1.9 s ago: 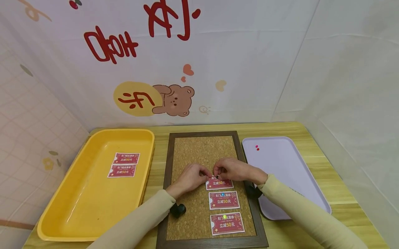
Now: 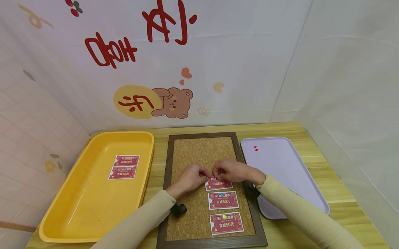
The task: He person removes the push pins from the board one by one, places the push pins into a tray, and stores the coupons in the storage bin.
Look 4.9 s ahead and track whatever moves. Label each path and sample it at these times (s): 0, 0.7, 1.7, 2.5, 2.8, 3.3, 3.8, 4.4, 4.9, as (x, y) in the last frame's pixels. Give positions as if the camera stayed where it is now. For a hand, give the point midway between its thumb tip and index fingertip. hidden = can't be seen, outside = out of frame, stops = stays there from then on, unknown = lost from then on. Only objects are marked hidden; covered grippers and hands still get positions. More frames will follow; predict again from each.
red coupon: (219, 183) (218, 178) (208, 167) (174, 163) (159, 162) (140, 167) (128, 172) (124, 175) (121, 178)
black push pin: (217, 177) (224, 172) (237, 160) (257, 156) (264, 154) (272, 152) (272, 151) (269, 151) (266, 152)
left hand: (208, 180) (209, 175) (197, 163) (160, 159) (144, 158) (126, 162) (116, 165) (112, 169) (110, 173)
right hand: (217, 179) (224, 172) (240, 162) (260, 159) (267, 157) (275, 154) (275, 153) (272, 152) (269, 153)

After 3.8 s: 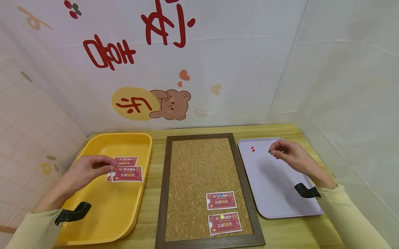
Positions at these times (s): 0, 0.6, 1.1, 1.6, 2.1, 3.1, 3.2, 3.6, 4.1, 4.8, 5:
red coupon: (127, 174) (121, 177) (119, 180) (118, 182) stops
black push pin: (269, 152) (266, 153) (263, 153) (261, 154) (258, 155) hidden hidden hidden (257, 155) stops
left hand: (114, 167) (109, 171) (107, 175) (108, 177) (107, 178) (117, 154) (122, 154) (150, 160) (188, 179) (209, 193) (210, 196)
right hand: (272, 154) (269, 153) (266, 155) (263, 156) (261, 156) (255, 154) (253, 155) (246, 163) (235, 177) (223, 193) (221, 195)

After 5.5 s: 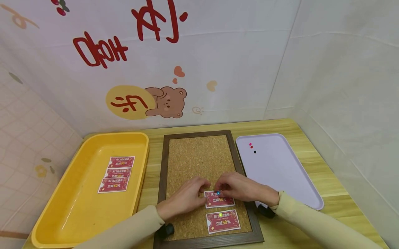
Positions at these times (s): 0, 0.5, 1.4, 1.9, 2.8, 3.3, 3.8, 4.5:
left hand: (209, 195) (208, 198) (208, 199) (208, 200) (209, 201) (208, 203) (211, 196) (210, 197)

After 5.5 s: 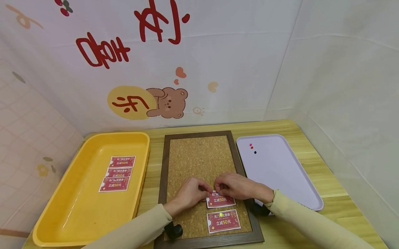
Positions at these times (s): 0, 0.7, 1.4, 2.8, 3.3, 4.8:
red coupon: (221, 199) (220, 199) (210, 191) (129, 179) (112, 183) (112, 194)
blue push pin: (218, 192) (219, 192) (223, 176) (256, 155) (261, 154) (259, 162)
left hand: (210, 196) (209, 197) (201, 184) (115, 171) (101, 177) (101, 188)
right hand: (220, 195) (220, 193) (225, 177) (260, 157) (264, 155) (263, 162)

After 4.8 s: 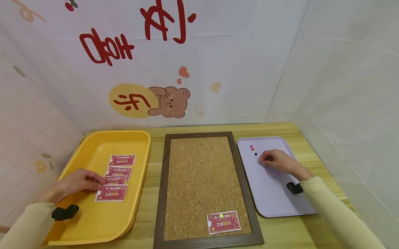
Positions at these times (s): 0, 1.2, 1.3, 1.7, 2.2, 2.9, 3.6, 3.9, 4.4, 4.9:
left hand: (100, 187) (121, 169) (127, 171) (158, 183) (192, 202) (209, 215) (213, 222) stops
right hand: (264, 164) (258, 168) (257, 170) (252, 177) (243, 190) (231, 204) (223, 216) stops

